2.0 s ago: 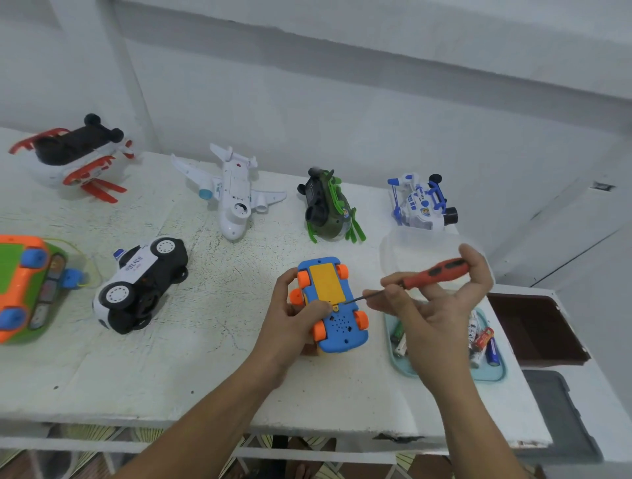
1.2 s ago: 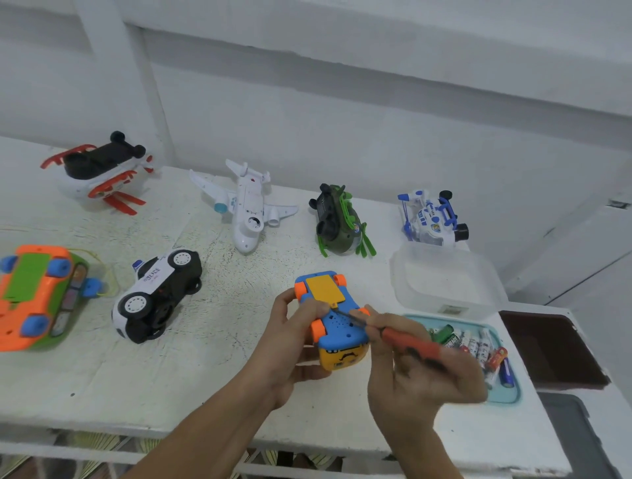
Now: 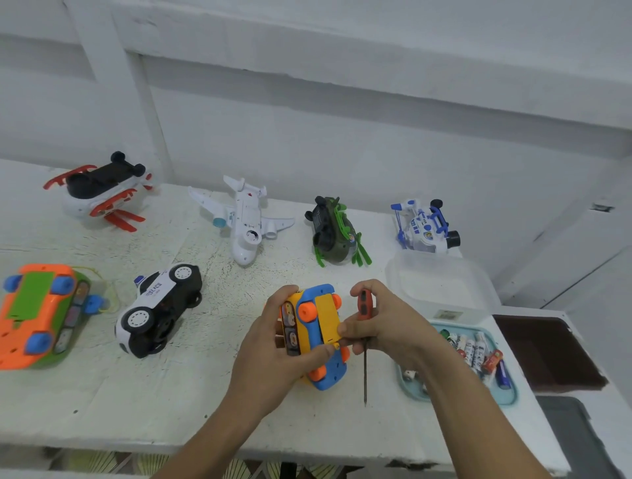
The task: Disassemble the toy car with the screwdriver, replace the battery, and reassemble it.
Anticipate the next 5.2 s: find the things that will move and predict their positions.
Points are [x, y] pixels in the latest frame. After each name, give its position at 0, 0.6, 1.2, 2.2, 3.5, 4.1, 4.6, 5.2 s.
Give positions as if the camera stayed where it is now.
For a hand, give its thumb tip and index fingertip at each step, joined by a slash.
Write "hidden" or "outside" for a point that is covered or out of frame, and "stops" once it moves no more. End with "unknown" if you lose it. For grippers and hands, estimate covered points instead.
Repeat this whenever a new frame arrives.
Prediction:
blue and yellow toy phone car: [315, 334] [301, 330] [359, 300] [453, 237] [443, 247] [444, 251] [440, 250] [373, 253]
red-handled screwdriver: [365, 336] [372, 353] [504, 257] outside [604, 189] [572, 173] [568, 204] [485, 260]
yellow battery cover: [328, 318] [342, 342] [344, 351] stops
left hand: [331, 349]/[301, 292] [313, 342]/[289, 291] [363, 312]/[347, 256] [454, 239]/[434, 203] [451, 254]/[431, 209] [453, 258]/[432, 212] [442, 254]/[428, 211] [370, 261]/[354, 218]
right hand: [340, 334]/[348, 299] [363, 345]/[365, 311] [497, 236]/[452, 255] [484, 226]/[495, 229] [484, 213]/[485, 217] [479, 193]/[478, 200] [486, 229]/[488, 231] [407, 294]/[414, 300]

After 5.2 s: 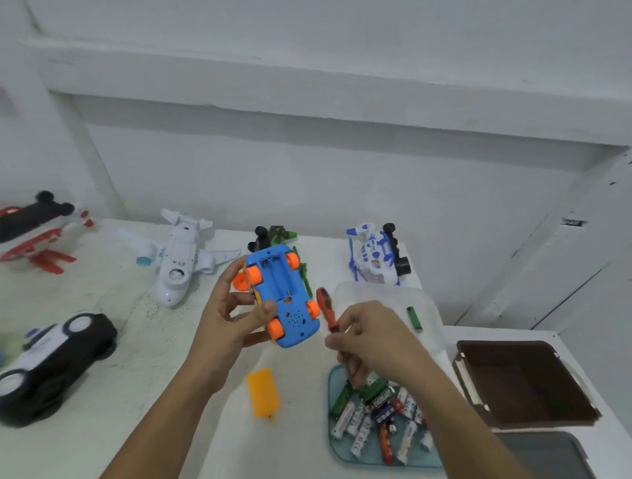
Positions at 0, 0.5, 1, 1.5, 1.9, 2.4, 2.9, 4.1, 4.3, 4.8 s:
blue and yellow toy phone car: [280, 296] [219, 350] [220, 370] [221, 369] [211, 370] [209, 371] [228, 369] stops
red-handled screwdriver: [333, 324] [199, 390] [121, 434] stops
green battery: [374, 389] [374, 389] [315, 375] [226, 355] [174, 353] [155, 352] [105, 369] stops
green battery: [357, 387] [357, 387] [357, 387] [357, 387] [357, 387] [357, 387] hidden [210, 343] [207, 343] [198, 347]
left hand: [276, 306]/[259, 258] [212, 362]/[205, 309] [217, 380]/[209, 330] [215, 382]/[214, 326] [205, 389]/[215, 322] [204, 382]/[210, 322] [215, 381]/[218, 325] stops
right hand: [328, 339]/[337, 345] [288, 379]/[298, 385] [351, 383]/[379, 372] [245, 372]/[250, 332] [214, 362]/[216, 351] [221, 362]/[219, 345] [368, 374]/[363, 378] [231, 341]/[232, 334] [236, 341]/[231, 333] [236, 336]/[235, 333]

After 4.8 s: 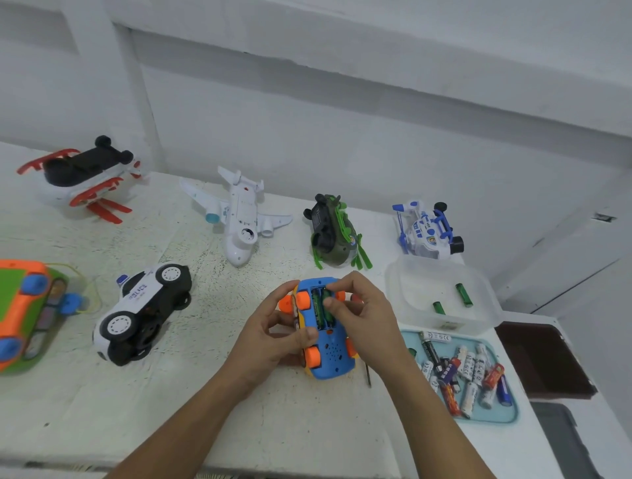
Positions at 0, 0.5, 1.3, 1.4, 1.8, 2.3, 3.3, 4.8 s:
blue and yellow toy phone car: [322, 327] [321, 325] [308, 325] [308, 326] [310, 327] [311, 325] [307, 324] [309, 320]
red-handled screwdriver: [367, 370] [367, 370] [367, 370] [367, 370] [367, 370] [367, 370] [367, 370] [374, 315]
yellow battery cover: hidden hidden [348, 318] [351, 301] [315, 306] [313, 304] [303, 303] [307, 300]
green battery: [327, 301] [315, 306] [315, 306] [315, 306] hidden hidden hidden hidden
left hand: [316, 335]/[305, 284] [315, 334]/[304, 285] [304, 338]/[287, 285] [304, 338]/[287, 285] [302, 339]/[286, 285] [304, 337]/[288, 286] [304, 328]/[289, 284] [305, 318]/[289, 281]
right hand: [326, 296]/[329, 293] [338, 287]/[337, 282] [348, 322]/[361, 314] [350, 306]/[363, 296] [318, 310]/[324, 298] [314, 304]/[322, 296] [312, 296]/[321, 300] [369, 308]/[403, 280]

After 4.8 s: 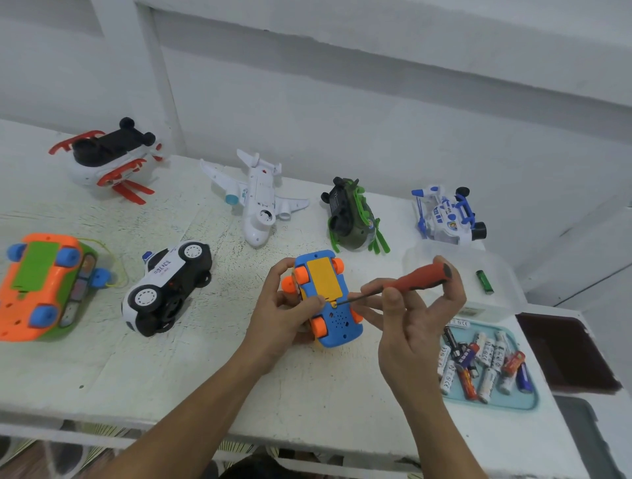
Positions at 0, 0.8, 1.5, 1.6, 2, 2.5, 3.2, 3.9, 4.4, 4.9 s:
red-handled screwdriver: [398, 284] [376, 288] [364, 288] [363, 286] [364, 289] [365, 294] [376, 296] [367, 293] stops
right hand: [388, 286]/[425, 257] [354, 291]/[403, 262] [370, 266]/[394, 273] [390, 267]/[390, 265] [379, 276]/[396, 276] [377, 287]/[392, 279] [364, 295]/[406, 298] [389, 286]/[403, 285] [391, 287]/[388, 272] [364, 300]/[377, 270]

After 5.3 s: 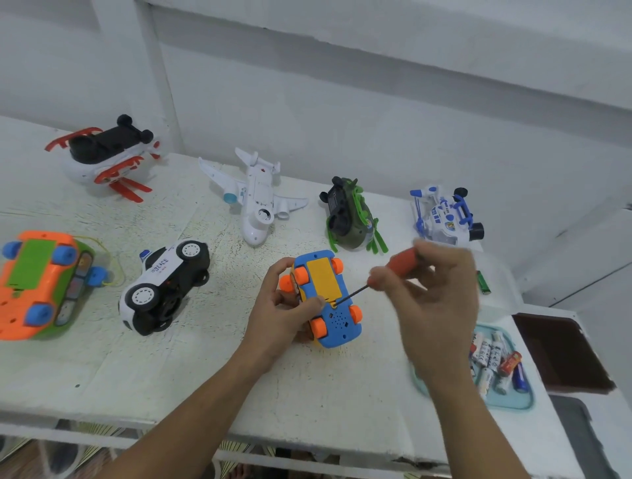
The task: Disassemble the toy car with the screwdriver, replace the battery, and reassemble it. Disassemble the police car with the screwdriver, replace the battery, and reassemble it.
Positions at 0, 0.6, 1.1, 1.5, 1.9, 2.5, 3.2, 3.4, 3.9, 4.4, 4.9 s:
blue and yellow toy phone car: [325, 299] [325, 298] [328, 297] [325, 288] [322, 291] [324, 326] [326, 328] [313, 330] [325, 335] stops
red-handled screwdriver: [387, 274] [389, 329] [397, 326] stops
black and white police car: [165, 285] [165, 285] [165, 285] [165, 285] [165, 285] [165, 285] [165, 285] [165, 285] [165, 274] [162, 254] [282, 228]
left hand: [322, 298]/[307, 262] [319, 300]/[307, 263] [321, 296]/[311, 259] [296, 270]/[301, 236] [312, 301]/[278, 251] [326, 321]/[315, 296] [324, 304]/[307, 285] [278, 292]/[268, 271] [152, 288]/[140, 256] [159, 290]/[145, 247] [268, 238]/[253, 225]
right hand: [376, 267]/[414, 241] [380, 301]/[382, 293] [368, 271]/[367, 260] [315, 290]/[339, 265] [336, 294]/[330, 276] [348, 315]/[322, 325] [354, 306]/[356, 297] [316, 283]/[313, 274] [182, 286]/[192, 258] [172, 265]/[184, 212] [288, 248]/[302, 187]

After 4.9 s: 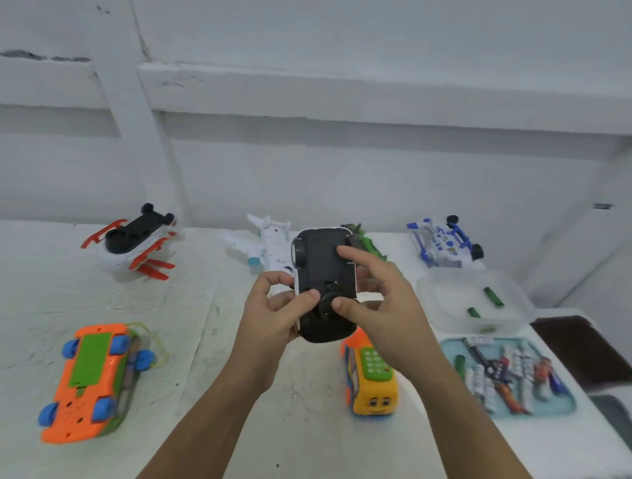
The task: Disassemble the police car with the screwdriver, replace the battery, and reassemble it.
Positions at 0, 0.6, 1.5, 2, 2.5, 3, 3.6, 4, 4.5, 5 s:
red-handled screwdriver: [434, 355] [435, 357] [506, 227] [484, 248] [485, 232] [480, 208] [471, 208] [471, 208] [461, 210] [477, 218]
black and white police car: [325, 283] [377, 294] [386, 303] [392, 303] [389, 283] [391, 269] [384, 264] [385, 265] [381, 271] [382, 287]
left hand: [312, 294]/[296, 285] [369, 302]/[357, 266] [377, 310]/[359, 274] [384, 310]/[362, 272] [383, 292]/[351, 253] [386, 278]/[354, 239] [380, 272]/[344, 234] [381, 274]/[344, 237] [375, 280]/[343, 243] [378, 297]/[344, 261]
right hand: [334, 300]/[339, 247] [426, 321]/[424, 312] [509, 216]/[533, 191] [471, 248]/[507, 208] [440, 250]/[515, 189] [453, 220]/[478, 170] [457, 206]/[468, 156] [464, 200]/[470, 144] [465, 199]/[465, 139] [456, 226]/[461, 179]

